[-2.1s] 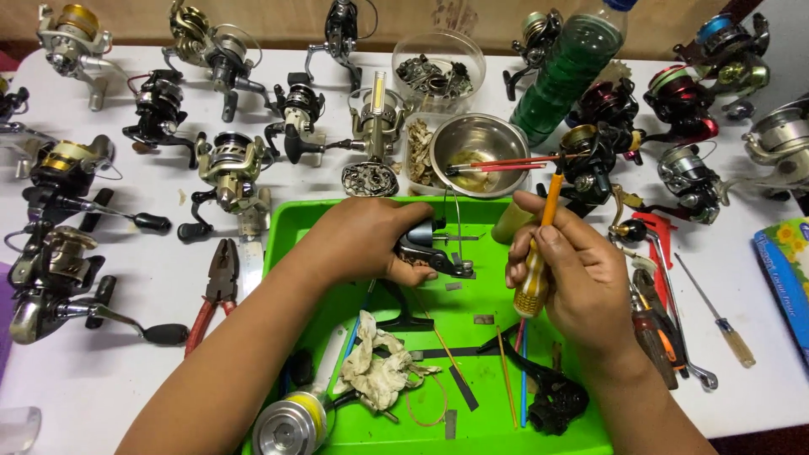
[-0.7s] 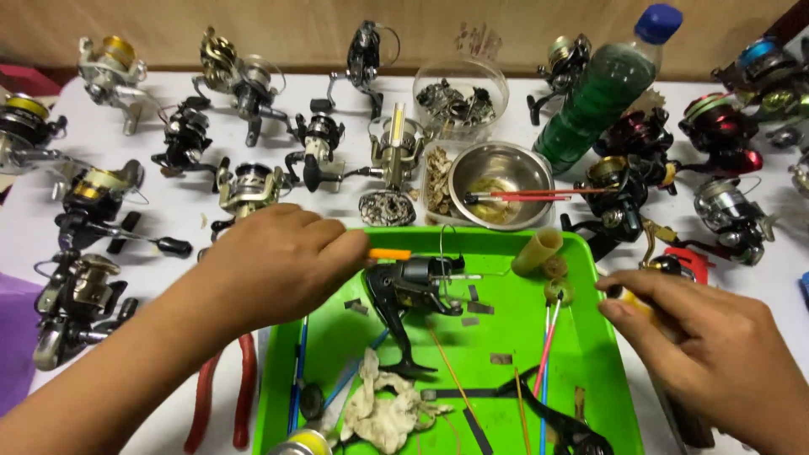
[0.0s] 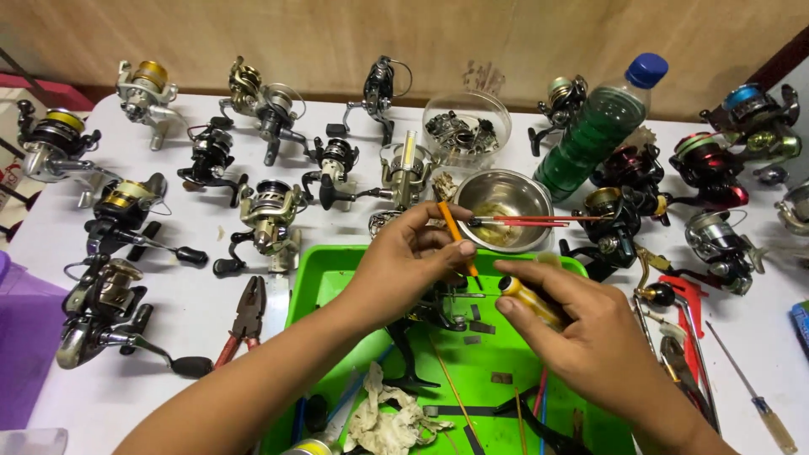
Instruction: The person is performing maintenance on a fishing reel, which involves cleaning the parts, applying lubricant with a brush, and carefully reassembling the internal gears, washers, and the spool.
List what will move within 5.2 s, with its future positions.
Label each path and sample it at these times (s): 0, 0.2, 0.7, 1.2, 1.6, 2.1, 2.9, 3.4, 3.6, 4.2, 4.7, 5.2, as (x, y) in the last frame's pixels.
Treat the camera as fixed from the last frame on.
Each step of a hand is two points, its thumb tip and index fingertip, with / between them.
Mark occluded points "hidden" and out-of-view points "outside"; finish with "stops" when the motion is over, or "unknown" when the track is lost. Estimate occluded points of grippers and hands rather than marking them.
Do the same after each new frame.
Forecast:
yellow screwdriver handle: (532, 302) (527, 303) (523, 292) (517, 296) (516, 297) (531, 320) (578, 395) (573, 411) (552, 413) (547, 414) (555, 422) (566, 427)
orange screwdriver shaft: (456, 236) (454, 237) (439, 234) (446, 253) (452, 258) (472, 277) (544, 330) (521, 340) (505, 345) (494, 346) (499, 352) (505, 356)
black fishing reel body without spool: (427, 310) (427, 310) (427, 310) (427, 310) (427, 310) (427, 310) (442, 310) (444, 309) (450, 312) stops
left hand: (470, 247)/(469, 220) (468, 244)/(457, 229) (456, 242)/(440, 231) (470, 261)/(466, 260) (462, 256)/(480, 260) (460, 259)/(473, 279) (441, 328)/(460, 299) (470, 317)/(443, 288) (462, 330)/(450, 289) (465, 330)/(453, 290) (469, 334)/(456, 294) (477, 339)/(460, 296)
right hand: (504, 308)/(497, 268) (499, 309)/(499, 278) (494, 299)/(496, 271) (484, 300)/(489, 273) (484, 300)/(488, 274) (497, 321)/(498, 289) (564, 398)/(559, 337) (554, 413)/(546, 351) (537, 415)/(522, 353) (523, 415)/(511, 352) (529, 424)/(516, 360) (539, 425)/(521, 364)

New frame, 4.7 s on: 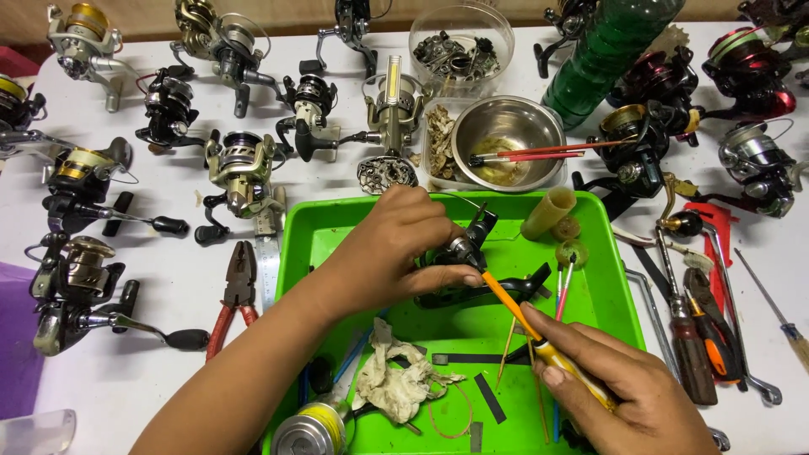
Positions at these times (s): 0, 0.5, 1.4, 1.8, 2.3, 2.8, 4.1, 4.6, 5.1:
yellow screwdriver handle: (571, 372) (583, 375) (586, 378) (589, 369) (623, 383) (619, 401) (600, 393) (598, 394) (610, 390)
orange screwdriver shaft: (508, 302) (515, 306) (519, 308) (522, 307) (542, 334) (530, 354) (516, 360) (513, 362) (517, 356)
black fishing reel body without spool: (455, 263) (456, 266) (465, 274) (466, 272) (475, 290) (466, 291) (456, 295) stops
left hand: (474, 287)/(457, 244) (482, 292)/(461, 246) (496, 296)/(458, 264) (498, 295)/(455, 268) (490, 302)/(477, 288) (482, 329)/(473, 310) (472, 345)/(448, 335) (466, 348)/(448, 337) (468, 352)/(452, 341)
right hand: (543, 375)/(527, 310) (554, 375)/(533, 313) (553, 367)/(538, 309) (560, 364)/(537, 309) (584, 375)/(541, 328) (575, 396)/(541, 345) (566, 398)/(525, 356) (562, 396)/(519, 359) (564, 390)/(521, 351)

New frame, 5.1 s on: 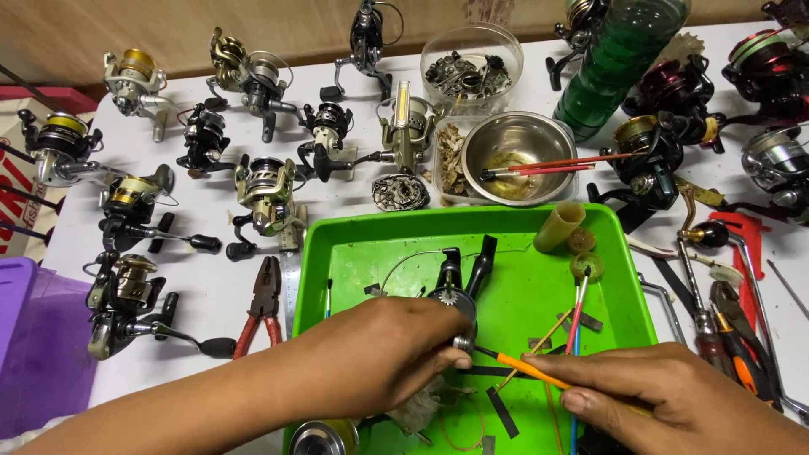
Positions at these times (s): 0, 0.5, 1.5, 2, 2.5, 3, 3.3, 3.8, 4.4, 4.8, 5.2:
yellow screwdriver handle: (619, 404) (613, 399) (589, 403) (591, 402) stops
left hand: (466, 361)/(453, 350) (457, 355)/(452, 352) (442, 366)/(458, 359) (444, 370)/(467, 360) (452, 370)/(470, 361) (457, 372)/(471, 360) (462, 370)/(470, 362) (461, 369)/(471, 361) (472, 368)/(471, 362) stops
right hand: (571, 402)/(530, 363) (571, 396)/(530, 369) (574, 421)/(534, 371) (579, 425)/(538, 371) (580, 428)/(538, 370) (583, 430)/(538, 373) (583, 430)/(539, 372) (582, 425)/(543, 376) (585, 420)/(549, 377) (587, 423)/(548, 378) (591, 424)/(550, 376)

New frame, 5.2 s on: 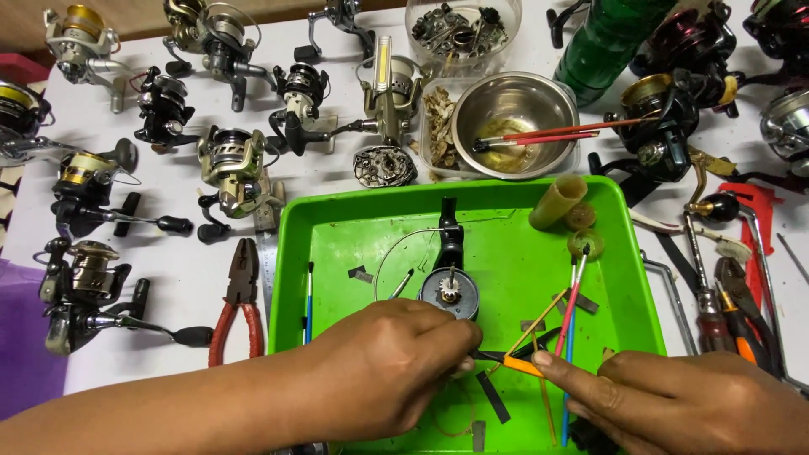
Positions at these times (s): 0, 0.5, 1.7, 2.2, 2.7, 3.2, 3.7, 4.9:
yellow screwdriver handle: (597, 393) (596, 390) (560, 381) (560, 388) stops
orange screwdriver shaft: (518, 365) (518, 363) (488, 355) (476, 364) stops
black fishing reel body without spool: (449, 294) (449, 292) (399, 285) (379, 281) (402, 288) (414, 281) (422, 275) (423, 274)
left hand: (462, 361)/(458, 356) (464, 360)/(457, 355) (380, 313)/(380, 274) (352, 287)/(370, 262) (364, 247)/(401, 226) (391, 226)/(410, 215) (404, 223)/(429, 181) (406, 228)/(421, 144)
right hand: (588, 413)/(546, 365) (583, 408)/(544, 361) (530, 379)/(521, 324) (423, 341)/(401, 194) (433, 334)/(414, 212) (431, 317)/(428, 230) (434, 313)/(440, 218) (432, 312)/(438, 219)

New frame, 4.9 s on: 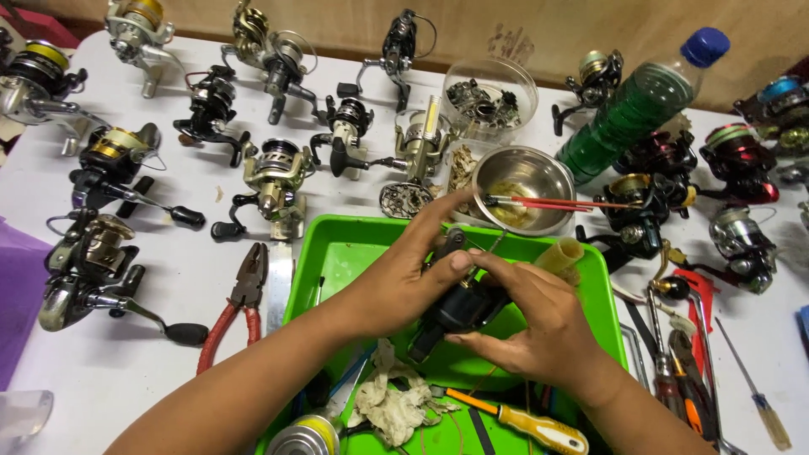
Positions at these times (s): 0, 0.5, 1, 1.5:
black fishing reel body without spool: (458, 302) (461, 297) (449, 285) (414, 264)
left hand: (465, 258)/(473, 191) (461, 272)/(468, 189) (439, 229)/(453, 185) (391, 194)/(423, 188)
right hand: (450, 340)/(475, 257) (449, 326)/(471, 259) (445, 319)/(466, 257) (795, 358)/(793, 320)

